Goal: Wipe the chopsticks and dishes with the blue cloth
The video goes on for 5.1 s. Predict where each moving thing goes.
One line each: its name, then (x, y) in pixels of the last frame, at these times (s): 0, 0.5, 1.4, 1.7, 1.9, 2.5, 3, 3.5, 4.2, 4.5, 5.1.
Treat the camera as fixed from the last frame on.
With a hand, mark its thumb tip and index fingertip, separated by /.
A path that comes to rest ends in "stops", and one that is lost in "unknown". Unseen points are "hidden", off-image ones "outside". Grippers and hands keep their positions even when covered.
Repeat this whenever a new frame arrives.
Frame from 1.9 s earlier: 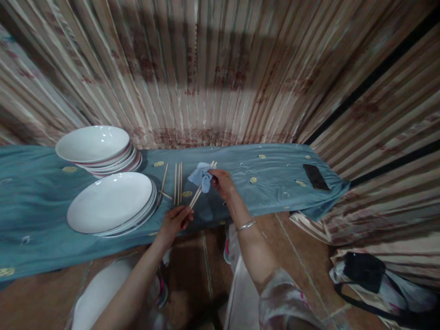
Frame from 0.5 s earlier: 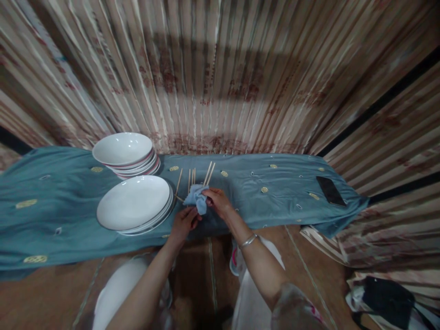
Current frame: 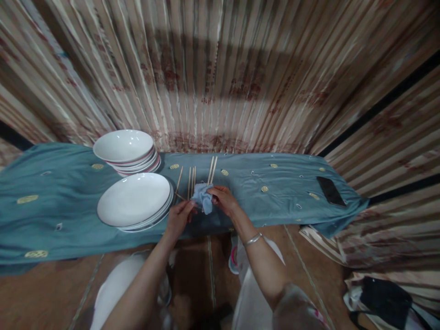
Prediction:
light blue cloth: (203, 197) (207, 216) (205, 233) (205, 242) (205, 245) (206, 235) (207, 233) (207, 247) (212, 245) (213, 240) (213, 229)
pair of wooden chopsticks: (209, 182) (204, 194) (201, 206) (200, 208) (199, 208) (206, 212) (207, 216) (202, 207) (205, 205) (208, 208) (212, 212)
left hand: (196, 201)/(197, 208) (195, 196)/(197, 196) (202, 198)/(204, 201) (201, 198)/(201, 201) (201, 198)/(199, 202) (209, 201)/(206, 205) (211, 203)/(207, 208) (206, 199)/(202, 203) (209, 198)/(205, 200) (212, 200)/(210, 201) (217, 203)/(215, 207)
right hand: (207, 191)/(210, 196) (208, 209)/(210, 211) (205, 225)/(208, 227) (205, 234)/(207, 236) (204, 238)/(208, 239) (207, 227)/(210, 228) (208, 226)/(210, 226) (206, 240)/(210, 240) (213, 238)/(214, 239) (212, 231)/(216, 232) (213, 220)/(214, 222)

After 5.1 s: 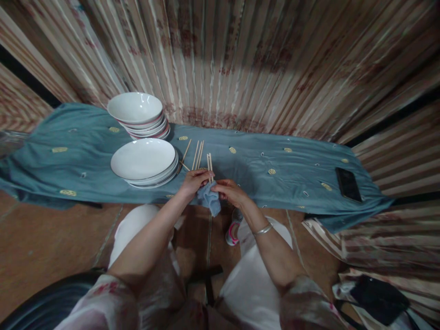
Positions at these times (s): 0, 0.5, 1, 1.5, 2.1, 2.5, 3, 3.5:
light blue cloth: (210, 197) (205, 206) (206, 206) (210, 199) (204, 207) (210, 197) (210, 198) (225, 201)
pair of wooden chopsticks: (211, 182) (205, 178) (207, 177) (211, 182) (204, 174) (215, 167) (217, 162) (221, 158)
left hand: (216, 173)/(214, 177) (210, 168)/(207, 172) (212, 169)/(209, 172) (215, 173)/(214, 176) (209, 167)/(207, 171) (217, 173)/(216, 173) (220, 171)/(217, 174) (224, 164)/(220, 167)
right hand: (211, 189)/(212, 191) (205, 199)/(210, 201) (207, 197)/(210, 200) (211, 190)/(212, 192) (205, 199)/(209, 202) (211, 189)/(214, 192) (210, 190)/(214, 192) (226, 195)/(226, 197)

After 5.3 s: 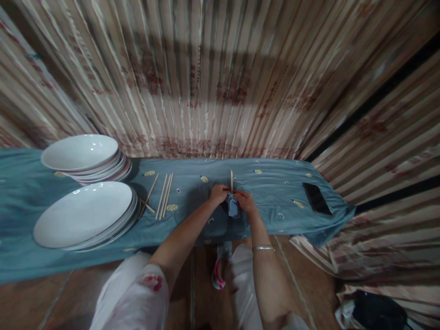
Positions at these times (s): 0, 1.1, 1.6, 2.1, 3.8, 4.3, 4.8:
light blue cloth: (233, 204) (250, 209) (245, 207) (230, 204) (193, 195) (179, 197) (175, 196)
pair of wooden chopsticks: (166, 196) (166, 196) (166, 196) (166, 196) (169, 187) (182, 190) (178, 191)
left hand: (229, 192)/(231, 191) (232, 210)/(234, 193) unknown
right hand: (233, 194)/(230, 194) (253, 198)/(246, 193) (250, 197)/(242, 193) (234, 193)/(228, 190) (196, 194)/(196, 196) (189, 190)/(187, 195) (181, 193)/(181, 195)

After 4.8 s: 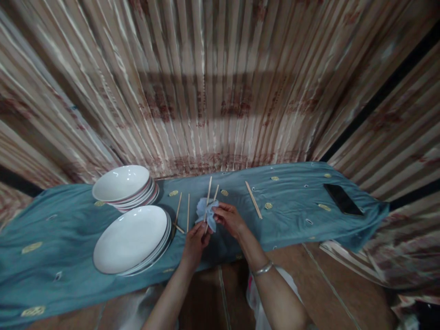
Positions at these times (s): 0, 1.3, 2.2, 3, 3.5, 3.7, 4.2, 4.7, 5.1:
light blue cloth: (207, 213) (212, 220) (224, 208) (215, 222) (228, 208) (233, 205) (226, 210) (213, 224) (212, 228)
pair of wooden chopsticks: (208, 207) (215, 215) (223, 221) (219, 216) (226, 223) (228, 224) (226, 222) (219, 216) (217, 216)
left hand: (209, 222)/(210, 229) (216, 233)/(216, 242) (221, 240)/(222, 241) (218, 232)/(215, 245) (223, 239)/(227, 244) (225, 241)/(228, 246) (223, 239)/(225, 241) (217, 234)/(216, 242) (216, 234)/(214, 243)
right hand: (212, 209)/(211, 211) (215, 214)/(215, 216) (229, 204)/(229, 207) (218, 217)/(218, 219) (234, 203)/(234, 206) (239, 201)/(239, 202) (231, 206)/(231, 209) (217, 219)/(216, 221) (215, 222)/(214, 224)

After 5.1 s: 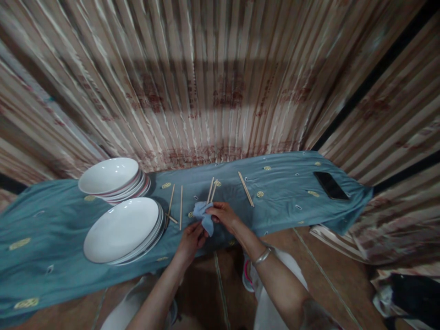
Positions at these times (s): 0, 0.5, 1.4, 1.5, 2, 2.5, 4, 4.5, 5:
light blue cloth: (203, 216) (212, 205) (219, 195) (217, 198) (204, 213) (210, 214) (203, 245) (200, 254) (199, 268)
pair of wooden chopsticks: (208, 204) (214, 210) (217, 213) (216, 214) (208, 205) (213, 205) (201, 234) (193, 230) (191, 228)
left hand: (207, 222)/(206, 231) (211, 226)/(215, 231) (213, 229)/(217, 234) (213, 228)/(217, 233) (208, 222)/(207, 235) (200, 216)/(201, 221) (199, 216)/(202, 217) (192, 213)/(192, 216) (191, 212)/(192, 215)
right hand: (206, 211)/(206, 213) (217, 200)/(216, 202) (225, 192)/(227, 194) (222, 194)/(224, 197) (207, 208)/(208, 210) (212, 208)/(212, 210) (201, 239)/(207, 237) (198, 249)/(204, 247) (199, 262)/(202, 261)

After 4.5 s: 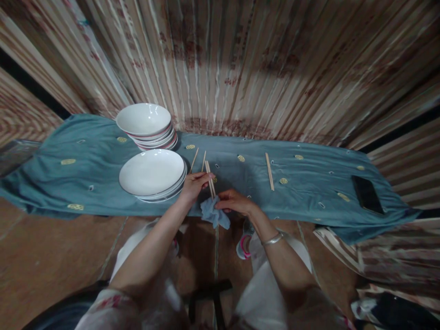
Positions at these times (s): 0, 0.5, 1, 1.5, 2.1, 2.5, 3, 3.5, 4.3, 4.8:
light blue cloth: (214, 213) (212, 224) (215, 219) (218, 206) (212, 218) (213, 228) (218, 226) (221, 214) (221, 209) (217, 222)
pair of wooden chopsticks: (212, 191) (211, 189) (215, 190) (222, 200) (214, 192) (214, 192) (217, 192) (223, 201) (224, 201) (216, 192)
left hand: (216, 175)/(214, 179) (215, 174)/(214, 178) (218, 175)/(219, 177) (226, 183)/(227, 184) (219, 176)/(216, 180) (219, 176)/(216, 179) (221, 177)/(221, 179) (227, 183)/(229, 186) (227, 184)/(228, 186) (220, 177)/(219, 180)
right hand: (214, 208)/(219, 208) (213, 219)/(215, 219) (216, 213)/(219, 213) (221, 196)/(221, 198) (213, 211)/(215, 212) (213, 222)/(216, 222) (217, 220)/(220, 220) (221, 206)/(222, 208) (221, 200)/(223, 202) (217, 215)/(218, 217)

